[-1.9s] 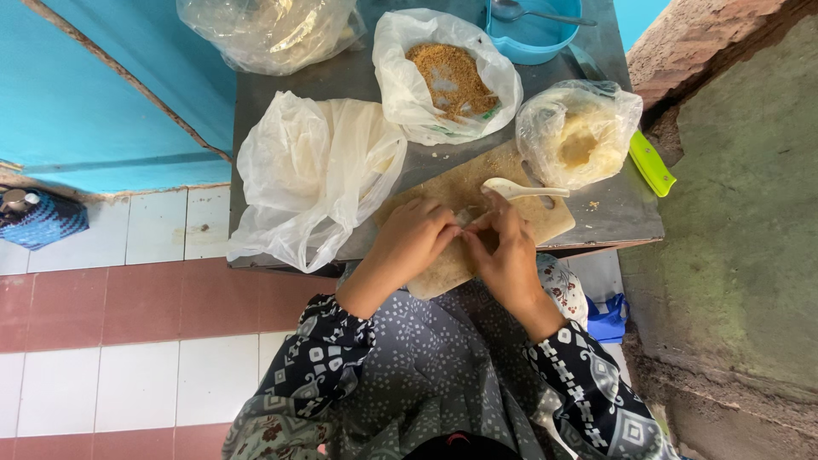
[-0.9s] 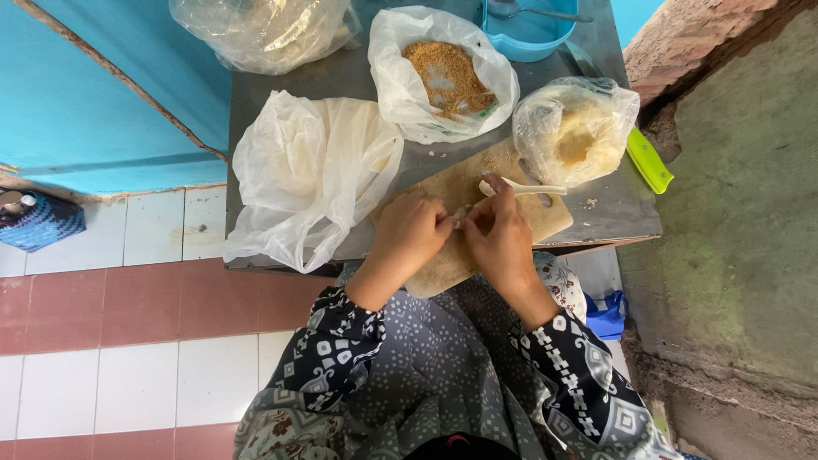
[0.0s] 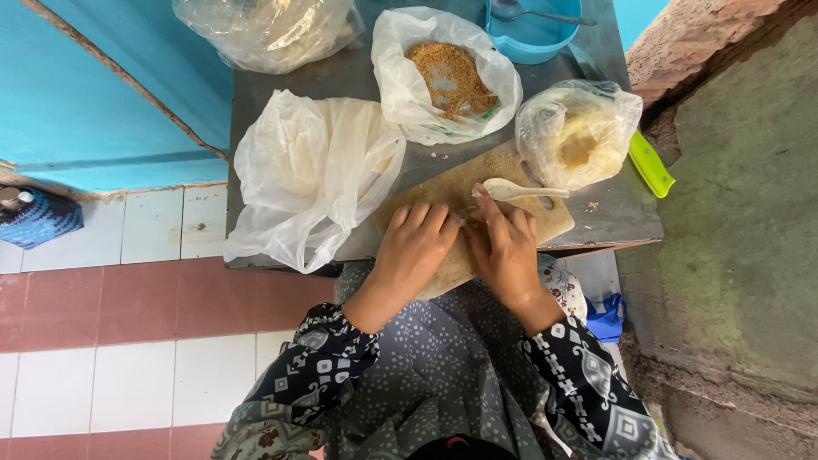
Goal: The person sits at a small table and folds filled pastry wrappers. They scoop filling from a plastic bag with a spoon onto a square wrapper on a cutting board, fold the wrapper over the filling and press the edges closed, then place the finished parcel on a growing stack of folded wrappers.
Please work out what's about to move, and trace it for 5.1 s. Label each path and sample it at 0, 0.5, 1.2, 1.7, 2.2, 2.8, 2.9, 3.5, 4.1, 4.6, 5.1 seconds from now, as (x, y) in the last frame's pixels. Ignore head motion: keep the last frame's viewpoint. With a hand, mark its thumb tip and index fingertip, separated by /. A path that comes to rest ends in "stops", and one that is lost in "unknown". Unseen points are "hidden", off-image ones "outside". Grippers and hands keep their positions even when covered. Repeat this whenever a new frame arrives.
thin pastry wrapper: (465, 220) (465, 212) (464, 203) (395, 39) hidden hidden hidden hidden hidden hidden hidden
thin pastry wrapper: hidden hidden hidden hidden hidden hidden hidden hidden hidden (435, 163) (469, 220)
stack of pale yellow pastry wrappers: hidden hidden hidden hidden (336, 170) (334, 184) (341, 175) (356, 165) (347, 181) (350, 183) (348, 189)
white plastic bag of wrappers: (317, 176) (317, 176) (317, 176) (329, 170) (303, 165) (310, 165) (311, 165) (309, 163) (313, 168) stops
left hand: (444, 234)/(449, 220) (448, 242)/(454, 216) (331, 161)/(318, 136) (389, 204)/(379, 218) (292, 186)/(272, 143) (240, 140)/(229, 120) (247, 147)/(239, 128) (345, 224)/(342, 203) (355, 194)/(337, 189) (374, 209)/(370, 190) (454, 214)/(457, 200)
right hand: (469, 231)/(480, 189) (487, 228)/(490, 193) (468, 210)/(472, 164) (402, 38)/outside outside (341, 177)/(314, 116) (346, 156)/(337, 91) (406, 175)/(394, 119) (362, 183)/(350, 126) (443, 147)/(462, 93) (488, 217)/(515, 170)

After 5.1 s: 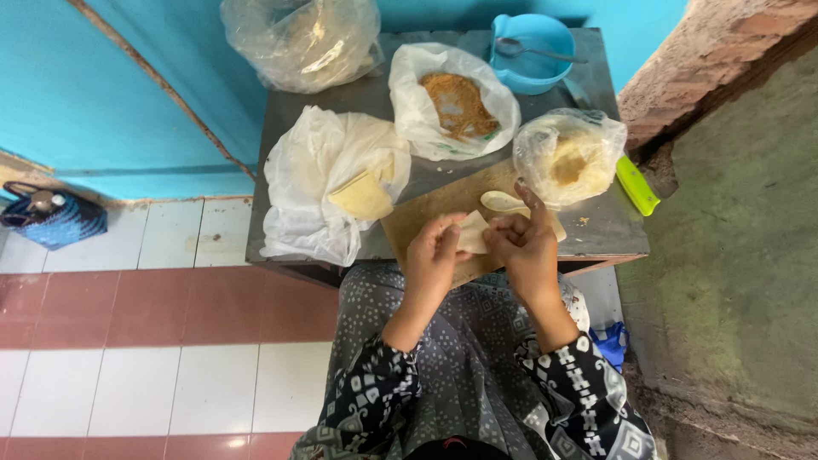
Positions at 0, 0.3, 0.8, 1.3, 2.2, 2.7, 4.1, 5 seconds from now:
white plastic spoon: (507, 203) (507, 203) (507, 203) (507, 203) (507, 203) (507, 203) (480, 114) (496, 179)
thin pastry wrapper: (472, 234) (473, 242) (464, 246) (463, 247) (466, 249) (459, 253) (479, 257) (468, 252)
left hand: (457, 227)/(461, 215) (453, 241)/(451, 230) (447, 254)/(440, 234) (447, 249)/(442, 233) (445, 251)/(440, 237) (449, 252)/(441, 243) (459, 264)/(456, 259) (444, 253)/(440, 247)
right hand: (489, 231)/(515, 190) (555, 217)/(562, 178) (565, 209)/(570, 189) (500, 253)/(480, 219) (503, 226)/(491, 200) (500, 265)/(464, 229) (511, 126)/(513, 117) (532, 207)/(545, 198)

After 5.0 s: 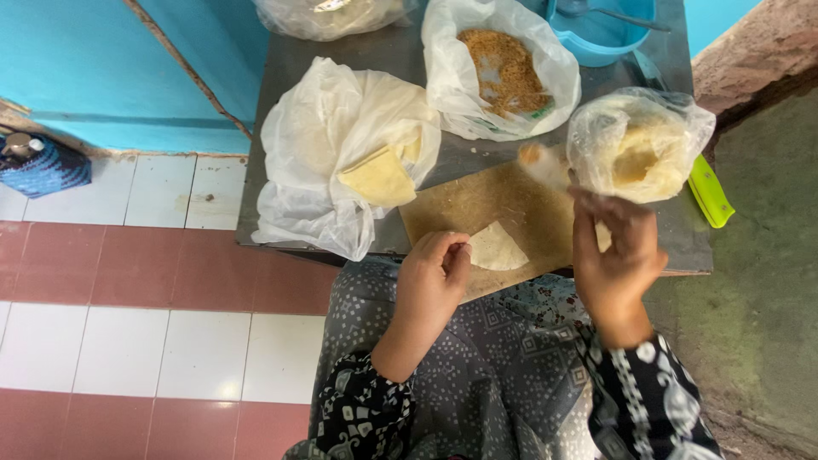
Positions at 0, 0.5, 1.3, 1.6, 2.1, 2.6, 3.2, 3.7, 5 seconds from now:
white plastic spoon: (550, 170) (520, 259) (533, 231) (547, 181) stops
thin pastry wrapper: (496, 249) (501, 249) (508, 249) (503, 248) (496, 245) (493, 243) (496, 244) (492, 243) (490, 233)
left hand: (467, 248)/(463, 240) (471, 248)/(469, 235) (488, 251)/(487, 231) (489, 252)/(486, 230) (483, 258)/(482, 247) (486, 256)/(482, 243) (486, 257)/(483, 245) (486, 259)/(482, 240) (480, 244)/(475, 238)
right hand: (579, 204)/(599, 196) (565, 296)/(553, 273) (570, 274)/(563, 253) (575, 199)/(586, 179) (519, 253)/(548, 207) (510, 248)/(527, 213) (517, 254)/(547, 207) (502, 252)/(514, 202) (492, 249)/(514, 219)

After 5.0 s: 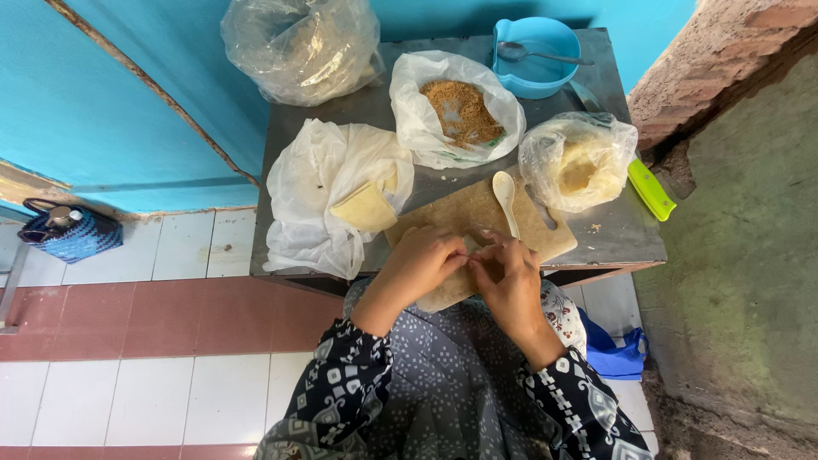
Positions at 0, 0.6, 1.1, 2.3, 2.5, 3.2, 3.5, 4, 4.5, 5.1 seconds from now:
thin pastry wrapper: (472, 249) (468, 250) (465, 253) (464, 239) (469, 234) (434, 147) hidden hidden hidden hidden
stack of pale yellow pastry wrappers: (364, 208) (364, 208) (364, 208) (364, 208) (369, 210) (383, 211) (377, 210) (361, 215) hidden hidden
left hand: (464, 260)/(459, 255) (457, 268)/(453, 256) (459, 252)/(456, 248) (437, 242)/(422, 209) (392, 239)/(375, 211) (378, 216)/(370, 198) (367, 214)/(358, 203) (362, 220)/(358, 218) (383, 204)/(368, 197) (368, 206)/(366, 202)
right hand: (475, 264)/(490, 234) (471, 272)/(475, 251) (476, 254)/(476, 231) (472, 244)/(478, 208) (482, 249)/(486, 207) (440, 161)/(466, 99) unknown

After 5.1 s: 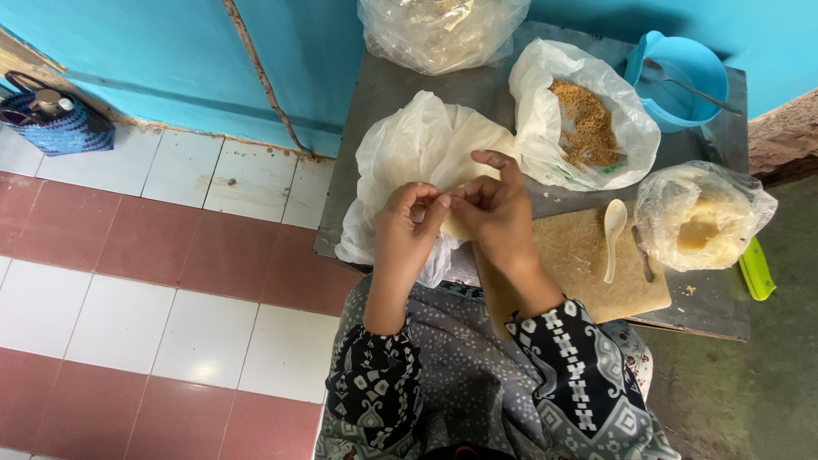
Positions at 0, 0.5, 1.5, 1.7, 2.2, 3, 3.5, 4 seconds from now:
thin pastry wrapper: (454, 220) (458, 212) (531, 262) (532, 259) (527, 255) (511, 258) (522, 245) (524, 274)
left hand: (446, 200)/(441, 194) (438, 198)/(439, 195) (505, 292)/(497, 263) (524, 291)/(521, 260) (525, 293)/(525, 267) (503, 274)/(492, 259) (502, 251)/(493, 249) (503, 272)/(498, 254)
right hand: (451, 197)/(476, 152) (463, 201)/(485, 150) (662, 269)/(669, 231) (643, 254)/(648, 230) (636, 268)/(642, 240) (537, 264)/(523, 225) (556, 251)/(578, 199) (576, 264)/(630, 228)

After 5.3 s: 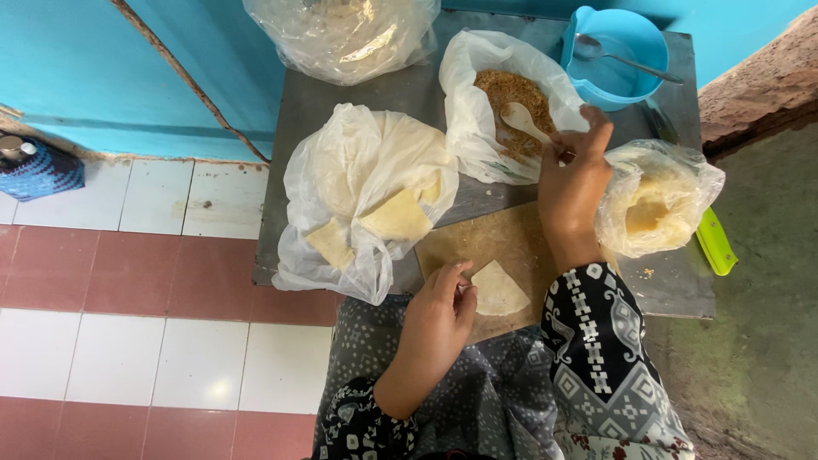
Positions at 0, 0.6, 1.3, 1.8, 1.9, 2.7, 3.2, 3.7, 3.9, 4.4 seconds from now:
white plastic spoon: (528, 126) (536, 140) (519, 308) (504, 309) (503, 304) (563, 225) stops
thin pastry wrapper: (497, 290) (494, 288) (485, 279) (492, 279) (491, 279) (489, 281) (488, 276) (487, 274) (483, 277) (488, 269)
left hand: (473, 292)/(467, 266) (468, 286)/(463, 262) (459, 283)/(451, 257) (463, 280)/(456, 255) (464, 280)/(457, 255) (476, 288)/(474, 260) (478, 289)/(478, 262) (475, 298)/(477, 285) (479, 312)/(478, 286) (481, 282)/(476, 274)
right hand: (548, 142)/(582, 107) (569, 159)/(618, 137) (548, 330)/(579, 316) (524, 365)/(525, 358) (527, 364)/(528, 359) (509, 288)/(543, 242) (491, 284)/(517, 235) (513, 318)/(496, 290) (497, 302)/(505, 275) (495, 287)/(532, 245)

